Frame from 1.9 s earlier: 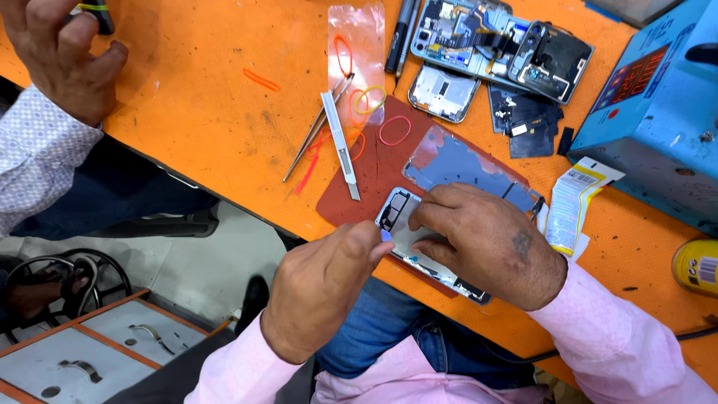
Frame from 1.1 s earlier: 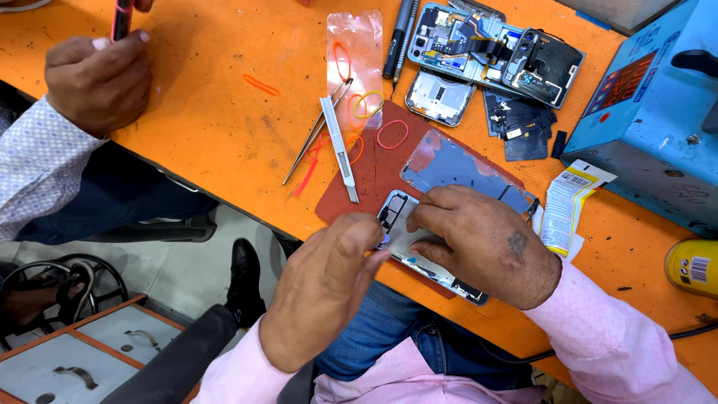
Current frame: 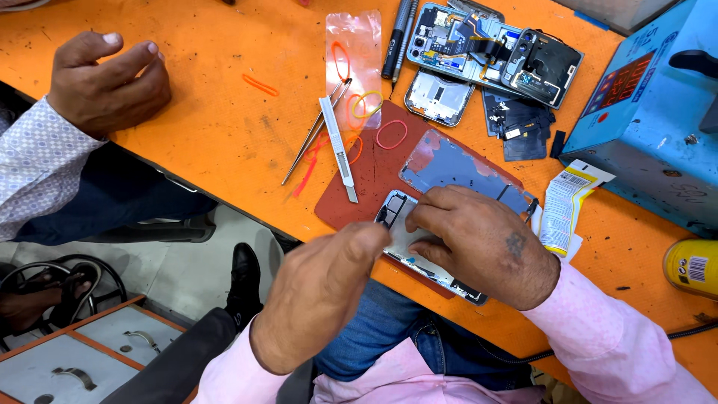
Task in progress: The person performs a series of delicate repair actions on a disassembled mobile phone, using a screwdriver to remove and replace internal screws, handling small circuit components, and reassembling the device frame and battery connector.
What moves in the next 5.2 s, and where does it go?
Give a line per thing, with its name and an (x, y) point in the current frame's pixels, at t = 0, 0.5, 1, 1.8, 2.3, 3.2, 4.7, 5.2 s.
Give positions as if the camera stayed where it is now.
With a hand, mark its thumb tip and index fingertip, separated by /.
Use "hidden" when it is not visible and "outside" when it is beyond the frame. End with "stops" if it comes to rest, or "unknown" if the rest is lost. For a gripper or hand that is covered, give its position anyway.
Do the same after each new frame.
precision screwdriver with red cap: hidden (329, 236) (294, 234) (288, 222) (291, 221) (289, 223) (294, 222) (305, 231)
left hand: (369, 256)/(374, 225) (364, 237)/(321, 209) (330, 229)/(279, 209) (320, 219)/(271, 196) (324, 219)/(275, 193) (322, 219)/(274, 193) (327, 220)/(281, 190) (336, 226)/(287, 198)
right hand: (417, 255)/(414, 231) (403, 257)/(404, 243) (397, 261)/(392, 247) (392, 265)/(378, 238) (409, 245)/(401, 231) (395, 260)/(391, 239) (396, 256)/(388, 233) (429, 234)/(422, 221)

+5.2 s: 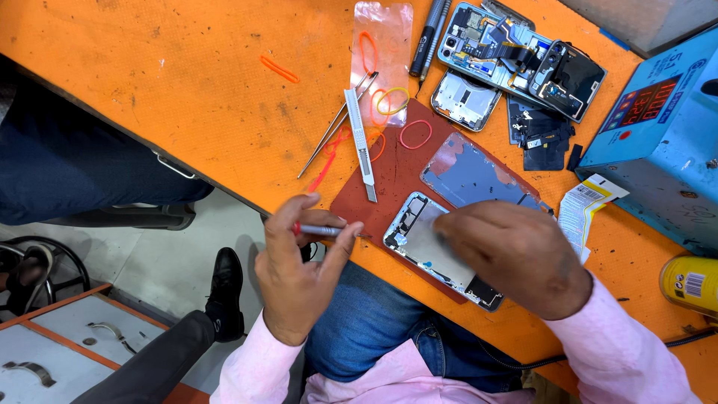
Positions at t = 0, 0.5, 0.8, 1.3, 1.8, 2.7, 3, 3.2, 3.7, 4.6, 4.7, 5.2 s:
precision screwdriver with red cap: (323, 231) (344, 252) (403, 270) (488, 270) hidden hidden hidden hidden hidden hidden (498, 266) (463, 264)
left hand: (354, 226)/(308, 195) (370, 247)/(333, 217) (430, 270)/(388, 242) (495, 278)/(499, 231) (517, 326)/(560, 301) (526, 310)/(568, 280) (524, 306)/(562, 276) (514, 289)/(544, 262) (534, 286)/(556, 255) (513, 278)/(521, 236) (512, 275)/(513, 230) (483, 274)/(463, 226)
right hand: (448, 239)/(441, 226) (495, 207)/(495, 186) (521, 232)/(527, 216) (514, 283)/(524, 250) (511, 284)/(518, 250) (519, 274)/(526, 241) (527, 265)/(534, 238) (523, 268)/(533, 239) (503, 287)/(517, 259) (499, 292)/(508, 267) (495, 292)/(506, 267) (496, 286)/(506, 268)

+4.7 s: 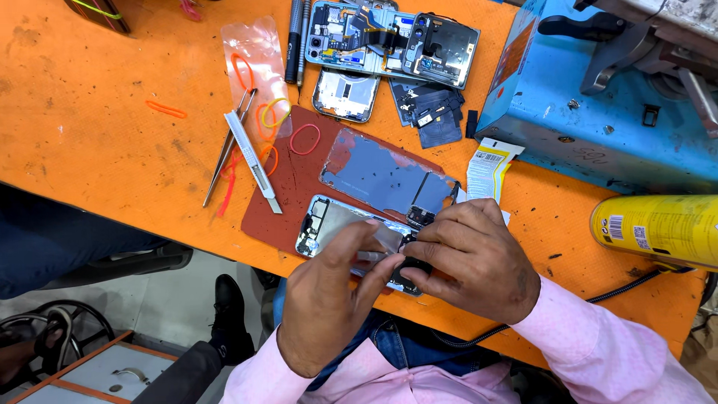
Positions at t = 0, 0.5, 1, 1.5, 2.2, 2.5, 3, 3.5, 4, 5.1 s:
precision screwdriver with red cap: (370, 257) (347, 260) (350, 261) (348, 261) (330, 266) (342, 275) (399, 324) (349, 247) (347, 249) (321, 262)
small metal connector bracket: hidden hidden hidden hidden hidden hidden hidden hidden (405, 258) (390, 196)
left hand: (399, 261)/(367, 220) (378, 264)/(333, 224) (379, 266)/(334, 227) (379, 264)/(333, 227) (365, 266)/(307, 238) (374, 273)/(326, 256) (422, 312)/(428, 304) (377, 259)/(336, 211) (377, 259)/(333, 214) (353, 264)/(295, 235)
right hand: (409, 276)/(408, 251) (407, 271)/(406, 252) (403, 281)/(401, 257) (401, 279)/(402, 258) (404, 208)/(397, 194) (433, 238)/(432, 222) (427, 289)/(422, 260) (406, 282)/(415, 255) (404, 274)/(414, 261) (435, 216)/(437, 200)

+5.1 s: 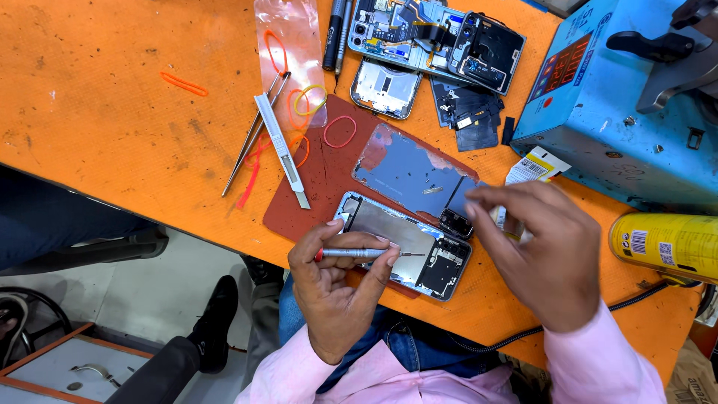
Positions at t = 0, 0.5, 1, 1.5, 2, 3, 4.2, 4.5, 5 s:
precision screwdriver with red cap: (359, 254) (366, 256) (365, 260) (365, 261) (362, 258) (407, 246) hidden hidden hidden
left hand: (389, 257)/(336, 224) (393, 260)/(341, 227) (393, 265)/(340, 232) (396, 265)/(342, 231) (393, 265)/(337, 228) (429, 241)/(413, 211) (462, 243)/(493, 197) (462, 233)/(479, 192) (451, 247)/(497, 203)
right hand: (477, 214)/(480, 198) (470, 329)/(451, 273) (435, 360)/(442, 276) (459, 345)/(443, 271) (447, 320)/(499, 246) (429, 300)/(481, 229) (430, 295)/(485, 226) (427, 293)/(479, 228) (448, 281)/(486, 225)

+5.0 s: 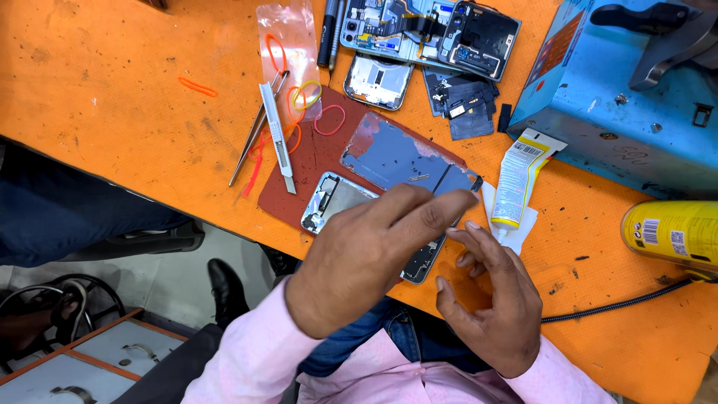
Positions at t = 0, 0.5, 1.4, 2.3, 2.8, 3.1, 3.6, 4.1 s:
precision screwdriver with red cap: hidden hidden (433, 207) (398, 207) (373, 223) (373, 238) (366, 273) (364, 274)
left hand: (426, 240)/(462, 194) (428, 236)/(437, 200) (424, 234)/(422, 197) (420, 220)/(365, 189) (399, 231)/(341, 207) (393, 247)/(341, 221) (383, 274)/(339, 263) (381, 276)/(339, 261)
right hand: (442, 279)/(476, 221) (519, 280)/(551, 210) (464, 205)/(465, 178) (433, 232)/(442, 210) (432, 193)/(421, 173) (442, 194)/(430, 174) (438, 238)/(443, 221) (437, 267)/(438, 238)

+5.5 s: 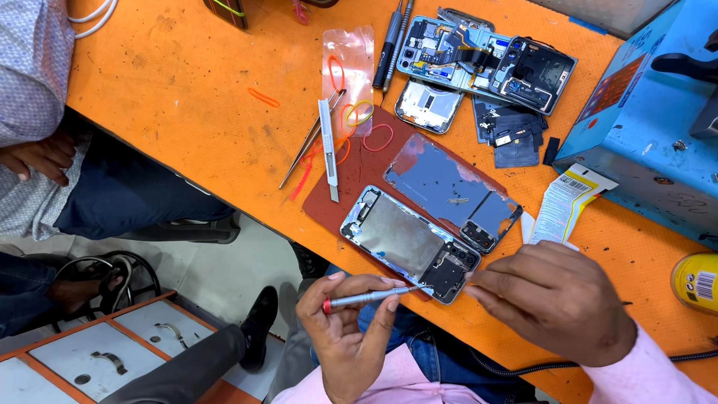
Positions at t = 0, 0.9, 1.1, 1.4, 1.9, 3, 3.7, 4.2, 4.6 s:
precision screwdriver with red cap: (370, 296) (391, 284) (385, 279) (359, 270) (376, 297) (394, 299) (406, 302) (399, 296) hidden
left hand: (393, 302)/(339, 276) (408, 284)/(364, 267) (401, 280)/(357, 257) (381, 278)/(328, 240) (398, 296)/(355, 274) (407, 299)/(377, 281) (418, 304)/(393, 285) (412, 295)/(388, 275) (445, 327)/(459, 296)
right hand: (476, 293)/(477, 278) (478, 260)/(478, 250) (493, 248)/(502, 241) (490, 286)/(507, 260) (468, 301)/(496, 284) stops

